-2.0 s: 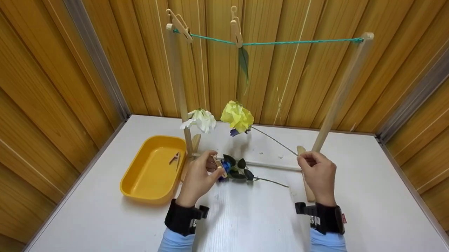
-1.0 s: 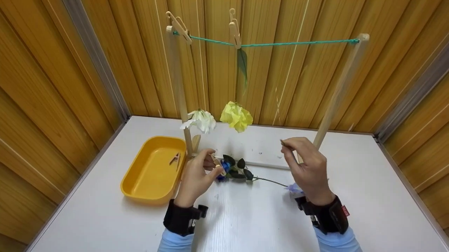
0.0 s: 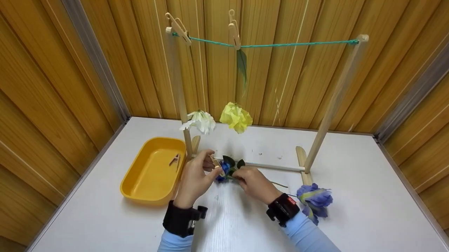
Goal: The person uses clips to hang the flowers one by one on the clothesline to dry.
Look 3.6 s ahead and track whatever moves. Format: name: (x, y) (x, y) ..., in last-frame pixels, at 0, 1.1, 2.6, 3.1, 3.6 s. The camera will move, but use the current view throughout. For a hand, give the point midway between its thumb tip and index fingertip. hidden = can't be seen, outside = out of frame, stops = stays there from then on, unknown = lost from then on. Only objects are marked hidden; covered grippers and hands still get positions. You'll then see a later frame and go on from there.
purple iris flower with long stem: (313, 200) (310, 200) (314, 200) (287, 200) hidden
right hand: (238, 182) (260, 195) (268, 179) (277, 166) unknown

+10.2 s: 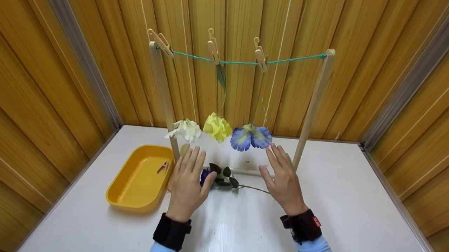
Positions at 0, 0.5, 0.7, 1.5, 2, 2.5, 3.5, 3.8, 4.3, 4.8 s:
left hand: (213, 164) (217, 175) (217, 175) (200, 170) (191, 168) (174, 163) (165, 165) (170, 164) (169, 172) (166, 172)
right hand: (268, 161) (261, 180) (259, 181) (234, 181) (221, 174) (213, 167) (202, 168) (199, 170) (199, 172) (203, 173)

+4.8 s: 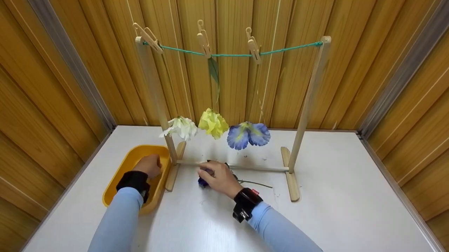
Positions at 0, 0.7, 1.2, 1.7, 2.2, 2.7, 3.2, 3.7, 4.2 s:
blue rose with dark leaves: (205, 181) (205, 181) (205, 181) (205, 181) (205, 181) (205, 181) (205, 181) (205, 181) (225, 180)
small pale pink clothespin: hidden (172, 161) (199, 167) (230, 176) (232, 183) (229, 184) (228, 181) (222, 176) (220, 175)
left hand: (163, 171) (177, 163) (202, 172) (230, 184) (236, 189) (237, 186) (232, 183) (226, 178) (225, 177)
right hand: (201, 171) (225, 173) (239, 172) (242, 177) (239, 183) (241, 183) (242, 183) (255, 179) (269, 189)

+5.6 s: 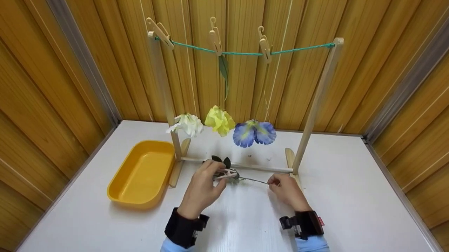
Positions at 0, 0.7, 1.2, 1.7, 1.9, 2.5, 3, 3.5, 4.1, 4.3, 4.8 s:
blue rose with dark leaves: (234, 176) (235, 180) (275, 188) (286, 196) (279, 192) (289, 193) (277, 187) stops
right hand: (274, 188) (282, 169) (292, 162) (277, 166) (272, 171) (256, 189) (250, 191) (244, 196) (252, 206) (252, 209) (255, 206)

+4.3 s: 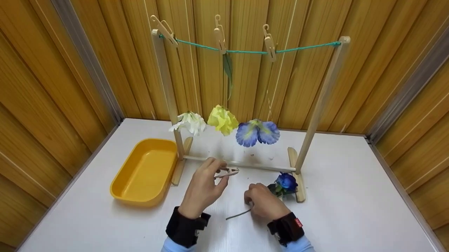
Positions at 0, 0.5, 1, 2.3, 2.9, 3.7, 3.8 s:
blue rose with dark leaves: (278, 188) (280, 188) (285, 193) (298, 203) (279, 194) (276, 179) hidden
small pale pink clothespin: (227, 172) (227, 173) (228, 172) (228, 172) (228, 171) (248, 156) hidden
left hand: (231, 174) (232, 174) (232, 175) (232, 174) (231, 173) (255, 157) unknown
right hand: (255, 209) (257, 206) (257, 203) (257, 181) (270, 171) (286, 156) unknown

